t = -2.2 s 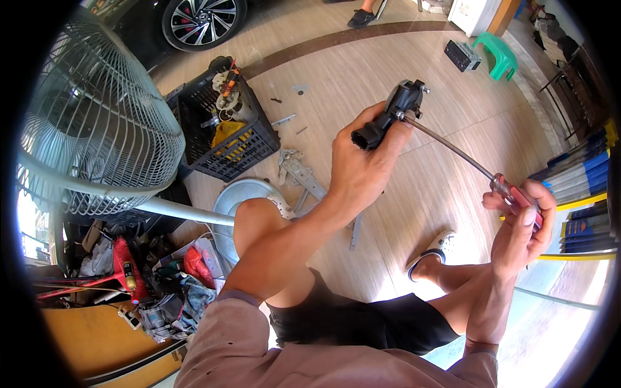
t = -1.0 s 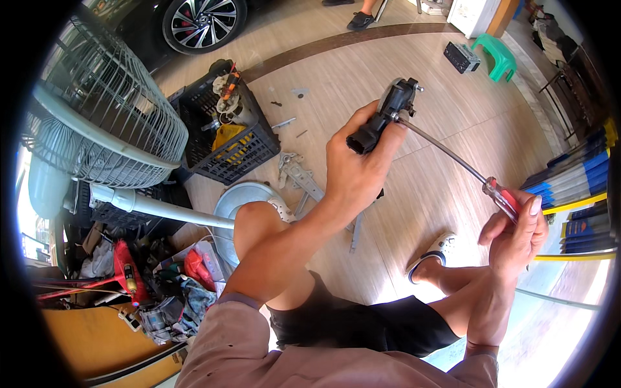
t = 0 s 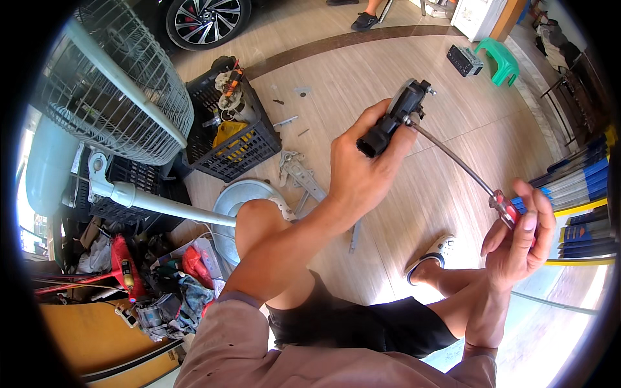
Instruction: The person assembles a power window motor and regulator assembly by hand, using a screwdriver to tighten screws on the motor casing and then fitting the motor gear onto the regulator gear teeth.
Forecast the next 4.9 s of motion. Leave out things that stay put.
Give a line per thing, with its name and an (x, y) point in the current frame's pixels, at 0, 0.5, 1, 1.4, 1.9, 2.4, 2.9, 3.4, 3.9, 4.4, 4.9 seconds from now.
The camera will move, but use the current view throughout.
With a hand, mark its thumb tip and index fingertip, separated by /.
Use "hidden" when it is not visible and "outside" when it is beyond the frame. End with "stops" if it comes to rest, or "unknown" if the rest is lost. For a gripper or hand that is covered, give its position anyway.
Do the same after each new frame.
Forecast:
red-handled screwdriver: (494, 196) (496, 197) (496, 199) (499, 201) (501, 201) (505, 206) (507, 204) (500, 203) (493, 198) (500, 204) (507, 200)
right hand: (531, 221)/(534, 183) (531, 225)/(543, 193) (529, 226)/(543, 191) (534, 227)/(548, 192) (534, 233)/(549, 196) (533, 234)/(551, 199) (538, 237)/(546, 204) (520, 236)/(544, 203) (541, 226)/(536, 191) (534, 229)/(547, 202) (538, 231)/(551, 203)

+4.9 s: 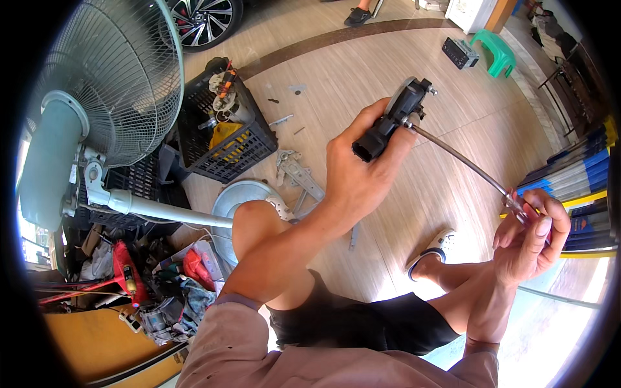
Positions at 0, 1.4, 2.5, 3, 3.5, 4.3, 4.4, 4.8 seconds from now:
black power window motor: (395, 113) (382, 118) (390, 116) (389, 115) (394, 119) (390, 117) (393, 119) (397, 127)
red-handled screwdriver: (507, 196) (497, 187) (522, 186) (522, 185) (522, 188) (522, 185) (523, 188) (527, 191)
small silver screw: (407, 122) (372, 105) (393, 127) (394, 127) (400, 132) (396, 129) (398, 131) (407, 141)
small silver screw: (433, 91) (399, 79) (427, 93) (427, 92) (434, 97) (429, 93) (430, 96) (437, 100)
left hand: (408, 129)/(397, 107) (383, 107)/(391, 125) (405, 133)/(396, 112) (404, 133)/(397, 111) (407, 136)/(399, 114) (406, 132)/(397, 111) (408, 135)/(397, 112) (411, 142)/(401, 113)
right hand: (540, 228)/(552, 199) (528, 209)/(542, 190) (552, 224)/(561, 202) (552, 225)/(561, 203) (554, 227)/(564, 205) (549, 226)/(563, 203) (547, 228)/(569, 203) (565, 244)/(572, 196)

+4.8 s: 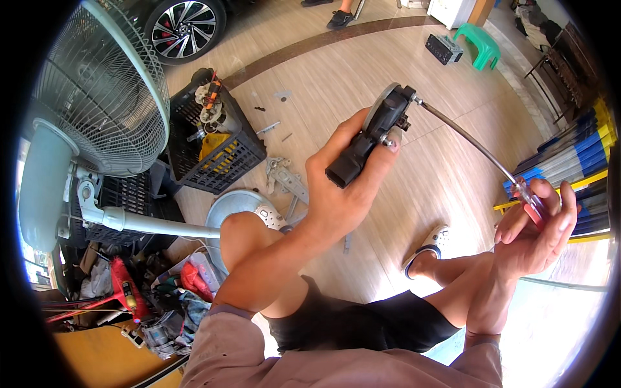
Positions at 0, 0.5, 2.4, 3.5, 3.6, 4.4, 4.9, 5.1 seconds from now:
black power window motor: (377, 129) (376, 127) (415, 174) stops
red-handled screwdriver: (515, 182) (515, 183) (479, 191) (464, 203) (465, 203) (479, 192) stops
small silver screw: (388, 143) (387, 139) (420, 192) stops
small silver screw: (417, 99) (417, 95) (456, 157) stops
left hand: (392, 144)/(381, 115) (393, 141)/(379, 113) (420, 189)/(411, 150) (421, 186)/(413, 149) (420, 185)/(413, 149) (422, 184)/(418, 149) (423, 188)/(416, 151) (422, 189)/(413, 151)
right hand: (559, 232)/(563, 184) (552, 221)/(564, 183) (457, 164)/(453, 164) (464, 159)/(449, 162) (462, 159)/(448, 162) (451, 168)/(462, 154) (460, 162)/(460, 153) (457, 161)/(452, 158)

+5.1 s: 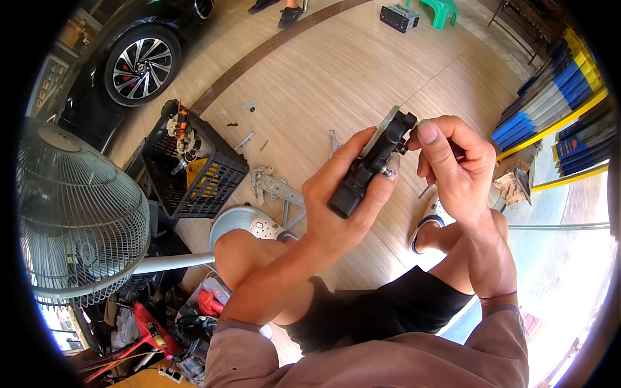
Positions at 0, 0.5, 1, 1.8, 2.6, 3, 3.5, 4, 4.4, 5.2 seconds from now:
black power window motor: (377, 155) (378, 154) (378, 154) (377, 154) (380, 152) (379, 151) (381, 152) (374, 141) (370, 136) (375, 139)
red-handled screwdriver: (450, 161) (455, 159) (455, 158) (453, 156) (455, 156) (453, 157) (452, 154) (455, 157) (431, 192) (420, 207)
small silver screw: (388, 173) (389, 172) (390, 171) (389, 170) (391, 165) (391, 165) (393, 165) (383, 152) (376, 136) (390, 144)
left hand: (389, 170)/(372, 132) (388, 170)/(368, 129) (390, 169)/(369, 129) (389, 167)/(372, 130) (393, 166)/(380, 133) (393, 165)/(380, 137) (395, 166)/(381, 136) (389, 154)/(377, 136) (386, 160)/(375, 133) (380, 166)/(360, 117)
right hand: (418, 131)/(414, 129) (417, 141)/(424, 124) (418, 136)/(422, 123) (417, 137)/(420, 128) (417, 133)/(425, 123) (415, 132)/(423, 121) (415, 128)/(420, 124) (420, 130)/(428, 121) (409, 147)/(398, 138) (403, 132)/(392, 149)

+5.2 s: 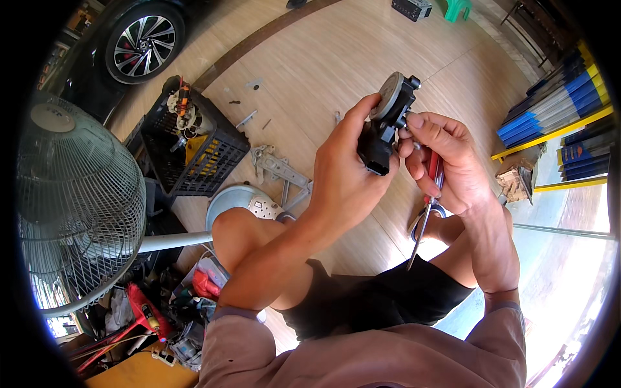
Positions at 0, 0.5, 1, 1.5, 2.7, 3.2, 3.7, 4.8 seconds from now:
black power window motor: (387, 121) (385, 121) (386, 121) (387, 122) (407, 111) (425, 94) (418, 105) (398, 128)
red-handled screwdriver: (432, 194) (429, 196) (429, 192) (430, 189) (439, 180) (454, 156) (449, 174) (430, 192)
left hand: (391, 149)/(373, 97) (392, 148)/(375, 97) (393, 151)/(376, 101) (394, 150)/(376, 104) (419, 144)/(390, 99) (438, 134)/(409, 90) (427, 140)/(403, 97) (403, 157)/(394, 110)
right hand: (419, 115)/(406, 132) (417, 115)/(404, 133) (420, 115)/(407, 128) (412, 127)/(406, 126) (446, 102)/(436, 122) (441, 122)/(433, 96) (444, 103)/(438, 120) (426, 117)/(413, 138)

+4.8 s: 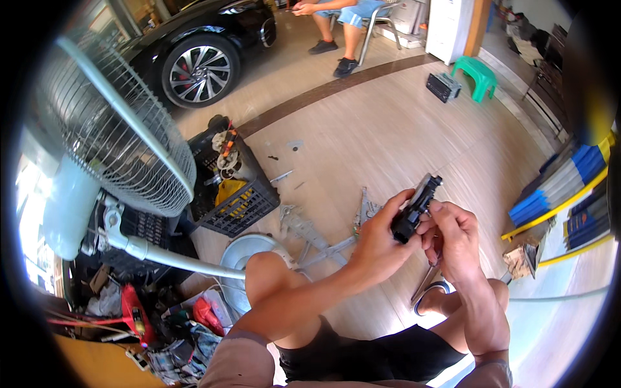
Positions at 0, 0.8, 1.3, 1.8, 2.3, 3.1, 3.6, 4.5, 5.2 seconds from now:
black power window motor: (415, 208) (389, 195) (380, 190) (386, 193) (389, 192) (390, 196) (389, 196) (370, 184) (327, 217)
red-handled screwdriver: (434, 262) (425, 258) (413, 255) (416, 258) (417, 257) (414, 256) (413, 260) (419, 251) (406, 286)
left hand: (416, 232)/(414, 192) (399, 220)/(389, 184) (386, 221)/(390, 193) (388, 223)/(391, 187) (391, 221)/(391, 187) (390, 223)/(391, 189) (392, 223)/(392, 188) (381, 209)/(382, 196) (343, 198)/(348, 188)
right hand: (438, 200)/(425, 217) (421, 206)/(417, 210) (400, 207)/(390, 213) (405, 203)/(397, 215) (408, 202)/(403, 209) (405, 213)/(401, 214) (408, 202)/(398, 216) (404, 208)/(400, 215) (401, 267)/(400, 272)

